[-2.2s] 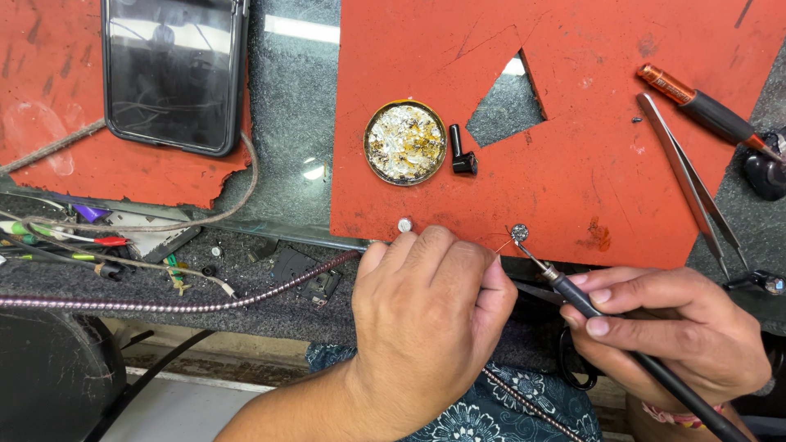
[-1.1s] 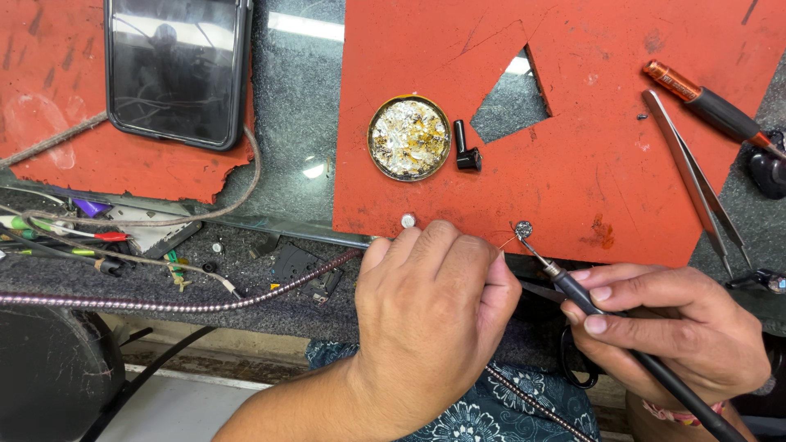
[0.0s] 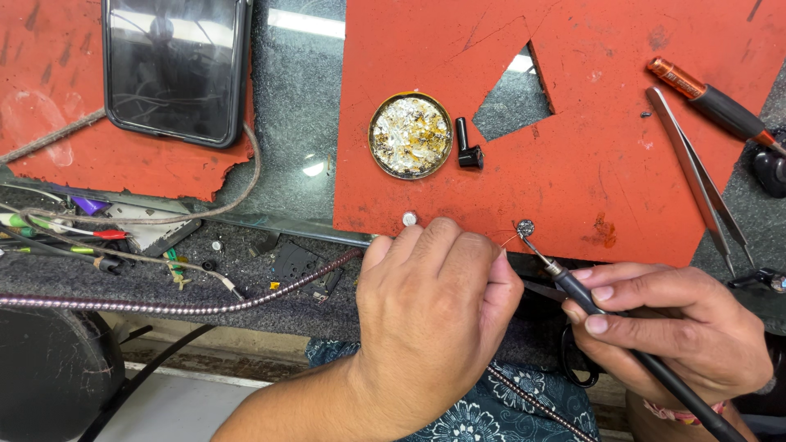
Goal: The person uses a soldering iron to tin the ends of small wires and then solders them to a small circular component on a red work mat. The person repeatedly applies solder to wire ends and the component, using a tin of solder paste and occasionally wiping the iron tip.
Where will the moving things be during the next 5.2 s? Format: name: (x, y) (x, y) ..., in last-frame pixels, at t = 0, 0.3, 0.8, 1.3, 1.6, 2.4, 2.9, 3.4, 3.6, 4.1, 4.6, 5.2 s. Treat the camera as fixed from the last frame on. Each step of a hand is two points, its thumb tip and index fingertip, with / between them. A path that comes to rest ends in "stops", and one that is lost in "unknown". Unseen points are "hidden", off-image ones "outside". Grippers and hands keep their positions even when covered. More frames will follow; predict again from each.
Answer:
black soldering iron: (614, 325) (614, 326) (614, 326) (613, 325) (614, 325) (676, 318) (591, 309) (617, 307) (633, 311) (638, 308) (656, 306) (663, 308)
small silver button cell: (410, 219) (410, 219) (410, 219) (410, 219) (410, 219) (410, 219) (410, 219) (410, 219) (410, 219) (410, 219) (413, 213) (441, 224)
left hand: (503, 262)/(488, 264) (502, 263)/(487, 265) (503, 261)/(487, 263) (504, 262)/(485, 266) (505, 260)/(484, 267) (505, 263)/(486, 267) (509, 275)/(496, 261) (480, 302)/(470, 285) (468, 313)/(463, 302) (483, 332)/(479, 322) (416, 240)/(401, 211) (436, 232)/(429, 213)
right hand: (610, 338)/(603, 312) (613, 329)/(604, 312) (603, 328)/(589, 308) (625, 329)/(611, 310) (628, 341)/(621, 314) (609, 317)/(637, 302) (552, 274)/(569, 281) (567, 289)/(590, 286) (575, 295)/(605, 292) (572, 279)/(611, 289) (583, 270)/(629, 292) (582, 268)/(631, 291)

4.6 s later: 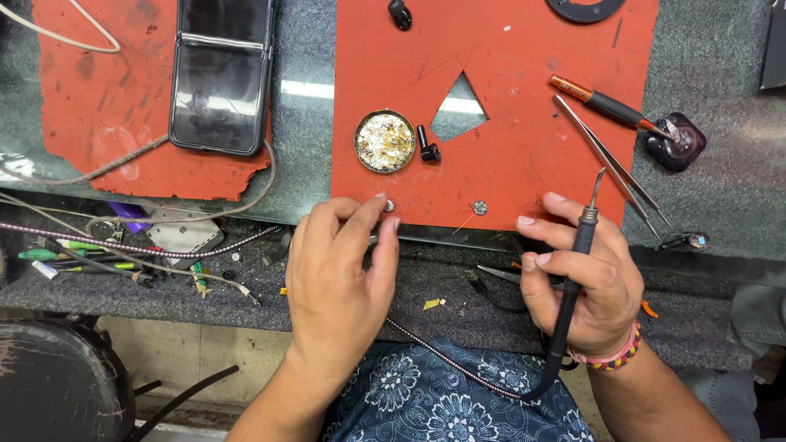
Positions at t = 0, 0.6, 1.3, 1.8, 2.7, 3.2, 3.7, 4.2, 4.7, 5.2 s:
black soldering iron: (576, 268) (580, 267) (578, 261) (578, 263) (506, 311) (490, 301) (499, 276) (463, 241) (475, 228) (481, 250)
small round circuit board with thin wires: (480, 207) (480, 207) (480, 207) (475, 206) (425, 289) (414, 291) (407, 277) (400, 262) (393, 248) (397, 252)
small silver button cell: (389, 205) (410, 213) hidden hidden (407, 214) stops
left hand: (392, 225)/(380, 202) (407, 219)/(400, 204) (446, 249)/(450, 217) (469, 232)/(489, 204) (421, 301)/(418, 284) (420, 310)/(421, 265) (400, 273)/(393, 244) (395, 254)/(387, 206) (403, 248)/(401, 197) (410, 258)/(407, 211)
right hand: (525, 250)/(552, 256) (524, 248)/(552, 254) (522, 248)/(550, 251) (521, 250)/(551, 257) (438, 321)/(480, 307) (434, 303)/(462, 294) (441, 279)/(470, 270) (413, 236)/(440, 237) (425, 231)/(452, 236) (424, 250)/(456, 257)

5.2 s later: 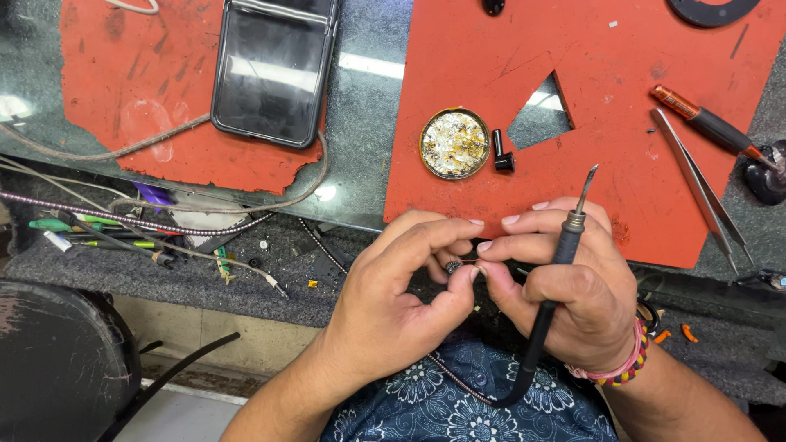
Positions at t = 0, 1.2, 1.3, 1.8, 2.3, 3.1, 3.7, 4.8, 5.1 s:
black soldering iron: (556, 275) (560, 325) stops
left hand: (471, 276)/(477, 225) (462, 250)/(464, 215) stops
right hand: (482, 265)/(529, 282) (519, 312)/(545, 306) stops

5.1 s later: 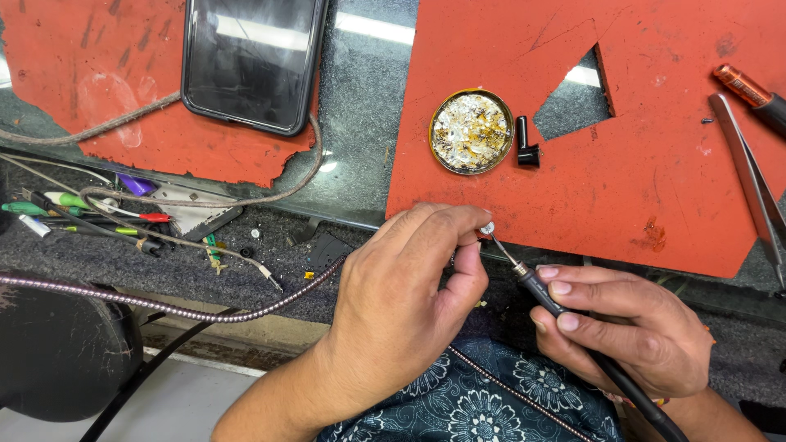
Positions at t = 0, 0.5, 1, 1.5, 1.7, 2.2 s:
black soldering iron: (575, 333) (575, 334) (591, 327) (645, 326) (637, 312) (626, 288)
small round circuit board with thin wires: (451, 259) (450, 260) (451, 260) (458, 258) (461, 259) (467, 261)
left hand: (473, 247)/(479, 217) (472, 248)/(478, 218) (473, 250)/(478, 217) (477, 259)/(475, 191) (472, 259)/(454, 175) (443, 273)/(415, 243)
right hand: (531, 315)/(564, 311) (532, 315)/(568, 315) (553, 311)/(599, 310) (595, 328)/(603, 296) (562, 290)/(593, 282) (541, 267)/(579, 269)

